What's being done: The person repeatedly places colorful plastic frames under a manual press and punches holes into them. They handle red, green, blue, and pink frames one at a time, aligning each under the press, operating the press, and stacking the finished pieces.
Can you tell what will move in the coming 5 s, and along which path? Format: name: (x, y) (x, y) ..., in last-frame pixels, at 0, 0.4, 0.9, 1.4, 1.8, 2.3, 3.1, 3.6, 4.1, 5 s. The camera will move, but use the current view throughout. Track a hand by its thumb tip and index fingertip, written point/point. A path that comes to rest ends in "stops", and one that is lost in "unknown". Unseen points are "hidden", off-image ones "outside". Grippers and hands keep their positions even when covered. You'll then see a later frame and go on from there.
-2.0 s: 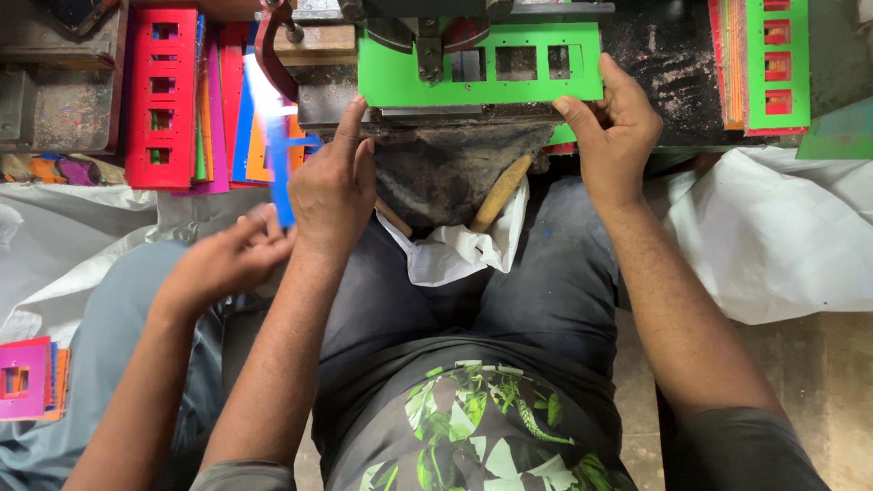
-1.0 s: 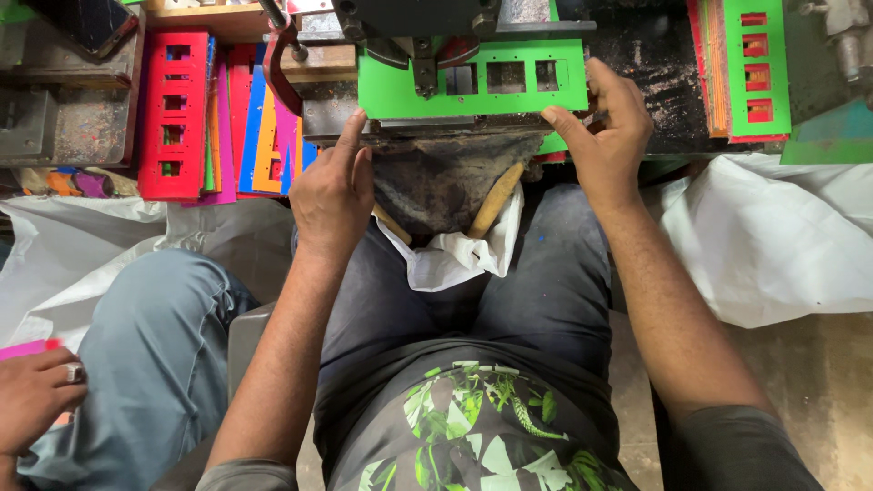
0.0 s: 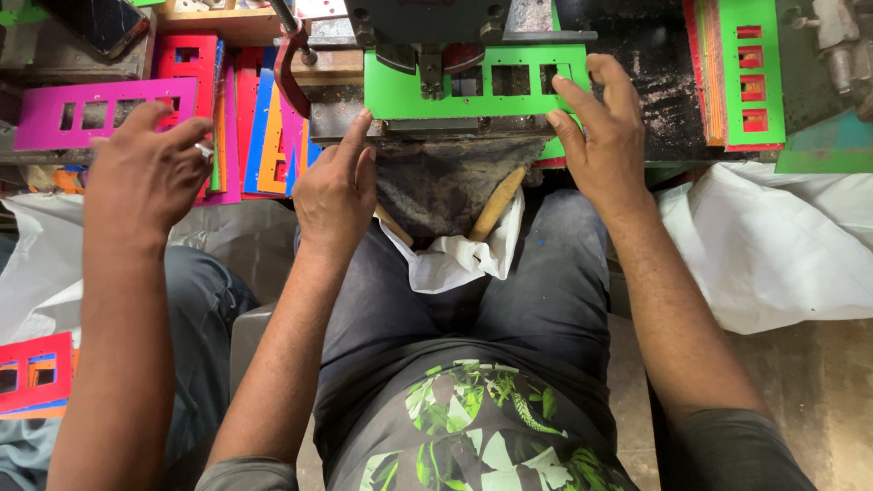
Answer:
green plastic frame: (476, 82) (476, 83) (476, 85) (663, 158) (748, 67) stops
green plastic frame: (552, 149) (552, 149) (552, 149) (552, 149) (552, 149) (552, 149) (587, 145) (601, 139) (562, 87) (555, 82)
left hand: (370, 154)/(363, 109) (370, 154)/(364, 109) (370, 153)/(364, 110) (351, 152)/(341, 124) (334, 159)/(329, 130) (329, 158)/(321, 129) (492, 201)/(488, 169) (483, 140)/(499, 151) (460, 184)/(441, 131) (457, 181)/(444, 116)
right hand: (548, 115)/(557, 82) (547, 113)/(557, 85) (546, 115)/(553, 90) (703, 235)/(716, 215) (717, 131)/(738, 131) (602, 117)/(621, 136) (872, 148)/(859, 160) (672, 174)/(681, 142) (635, 122)/(648, 92) (631, 117)/(645, 86)

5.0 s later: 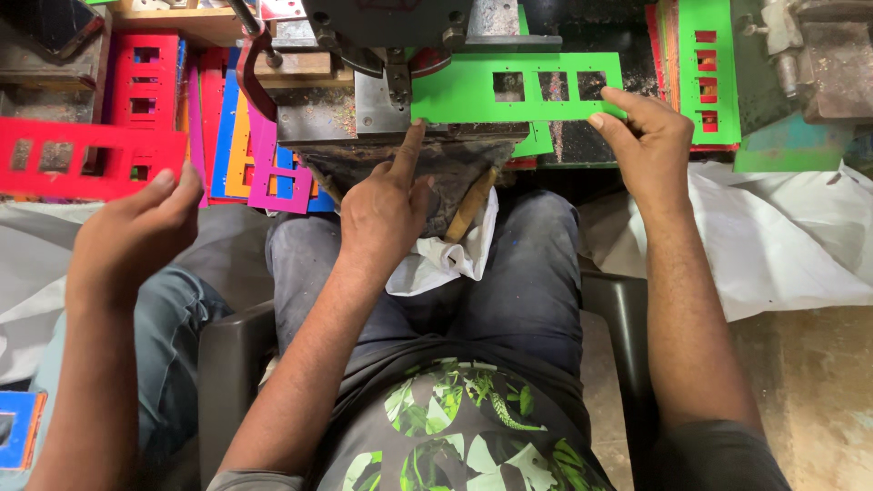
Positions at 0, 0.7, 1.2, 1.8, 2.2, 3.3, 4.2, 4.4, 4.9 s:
green plastic frame: (517, 87) (515, 87) (498, 89) (436, 93) (430, 99) (445, 97) stops
left hand: (428, 184)/(413, 120) (427, 184)/(413, 120) (412, 185)/(396, 119) (350, 183)/(334, 128) (129, 134)/(163, 107) (49, 156)/(120, 152) (197, 177)/(167, 155) (361, 167)/(333, 130) (342, 143)/(335, 125)
right hand: (596, 120)/(608, 90) (595, 121)/(610, 88) (579, 121)/(594, 90) (520, 120)/(535, 91) (520, 120)/(534, 92) (521, 123)/(538, 97) (525, 121)/(539, 100) (521, 122)/(536, 97) (522, 119)/(536, 92)

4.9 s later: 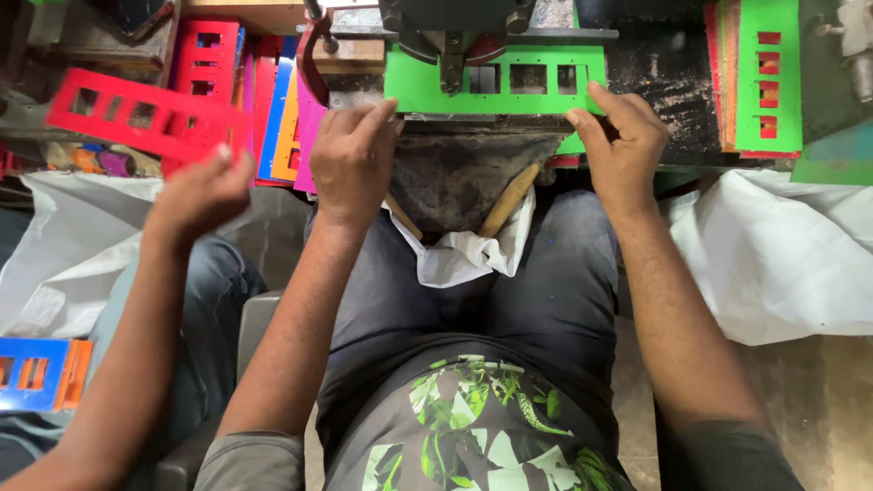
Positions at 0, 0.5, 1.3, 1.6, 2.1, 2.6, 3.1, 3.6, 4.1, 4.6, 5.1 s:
green plastic frame: (495, 79) (487, 69) (485, 65) (484, 66) (485, 66) (574, 151) (791, 76) stops
green plastic frame: (572, 143) (572, 143) (572, 143) (572, 143) (572, 143) (572, 143) (572, 143) (572, 143) (692, 85) (624, 162) (596, 87)
left hand: (392, 127)/(387, 109) (390, 112)/(389, 98) (388, 106)/(386, 92) (391, 108)/(387, 93) (391, 109)/(387, 94) (446, 185)/(452, 162) (438, 212)/(440, 191) (421, 217)/(422, 198) (427, 225)/(428, 206) (515, 164)/(518, 175) (481, 140)/(478, 134)
right hand: (572, 112)/(589, 85) (573, 111)/(590, 83) (575, 107)/(589, 79) (576, 107)/(591, 80) (593, 94)/(610, 65) (684, 167)/(677, 152) (785, 133)/(782, 138) (633, 139)/(636, 157) (804, 105)/(792, 102) (743, 124)/(738, 113) (663, 133)/(681, 98)

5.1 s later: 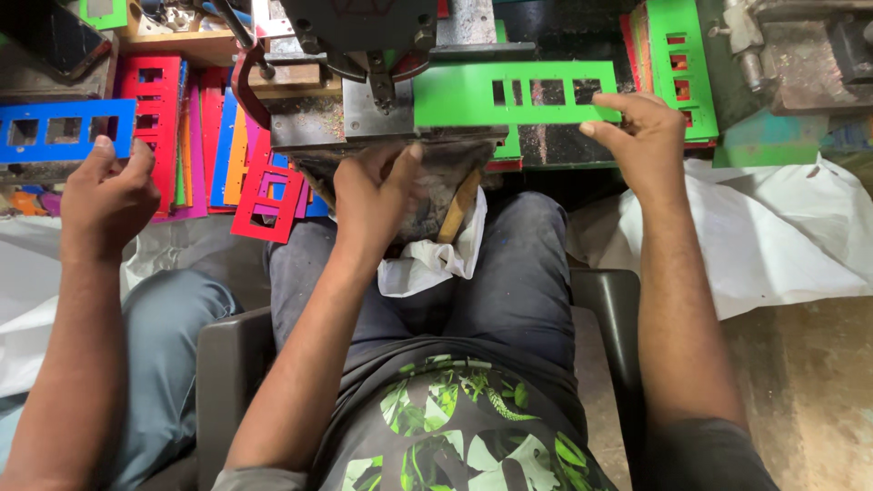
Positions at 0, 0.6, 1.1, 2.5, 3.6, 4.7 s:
green plastic frame: (516, 93) (496, 93) (501, 95) (418, 95) stops
left hand: (415, 148)/(414, 143) (412, 177)/(396, 117) (414, 183)/(398, 122) (344, 182)/(328, 126) (340, 174)/(327, 127) (339, 175)/(327, 126)
right hand: (586, 130)/(596, 98) (569, 115)/(592, 73) (570, 114)/(594, 76) (503, 119)/(522, 80) stops

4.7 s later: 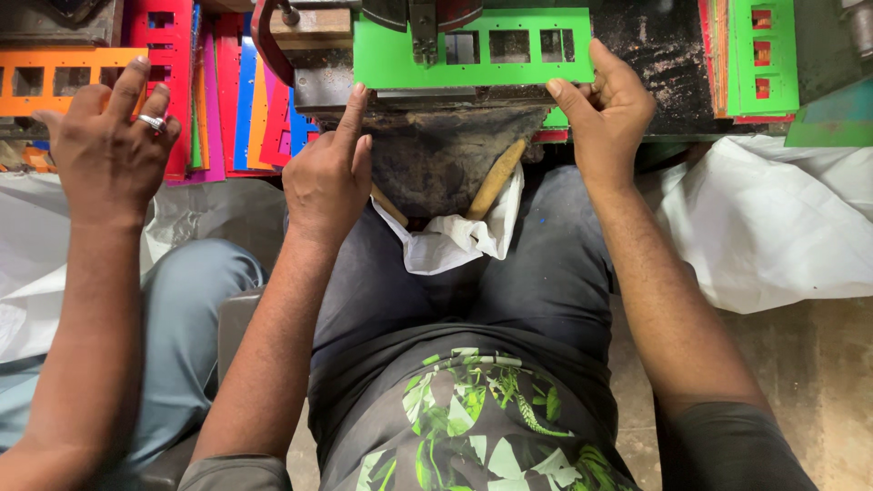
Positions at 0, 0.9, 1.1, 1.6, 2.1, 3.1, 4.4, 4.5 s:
green plastic frame: (473, 49) (473, 49) (474, 48) (469, 49) (468, 45) (466, 46) (765, 33) (767, 29)
left hand: (369, 142)/(358, 85) (366, 142)/(356, 85) (364, 141)/(356, 86) (359, 136)/(350, 81) (363, 138)/(342, 76) (368, 142)/(340, 74) (319, 128)/(307, 96) (320, 125)/(309, 91)
right hand: (557, 82)/(585, 41) (555, 82)/(586, 38) (555, 85)/(600, 26) (545, 95)/(552, 54) (544, 90)/(550, 58) (545, 89)/(549, 57) (742, 80)/(766, 84) (741, 74)/(768, 75)

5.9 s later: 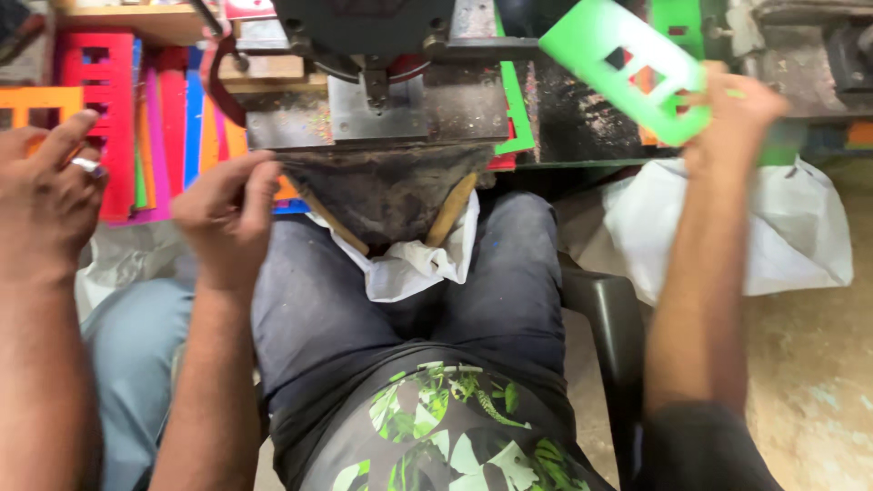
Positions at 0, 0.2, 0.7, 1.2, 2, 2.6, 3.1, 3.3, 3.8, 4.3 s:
green plastic frame: (628, 71) (679, 105) (577, 220) (503, 250) (534, 203) (509, 146) (472, 138) (432, 127) (411, 122) (406, 120)
left hand: (277, 165)/(270, 156) (386, 206)/(382, 182) (430, 219)/(412, 200) (367, 229)/(380, 233) (361, 223)/(354, 199) (404, 192)/(394, 130) (382, 189)/(373, 132) (346, 185)/(335, 131) (322, 184)/(316, 134) (319, 183)/(315, 131)
right hand: (709, 68)/(708, 76) (774, 109)/(762, 123) (618, 146)/(613, 143) (568, 220)/(563, 174) (595, 187)/(601, 163) (579, 139)/(598, 88) (554, 134)/(570, 87) (520, 128)/(536, 82) (501, 126)/(518, 77) (502, 123)/(525, 81)

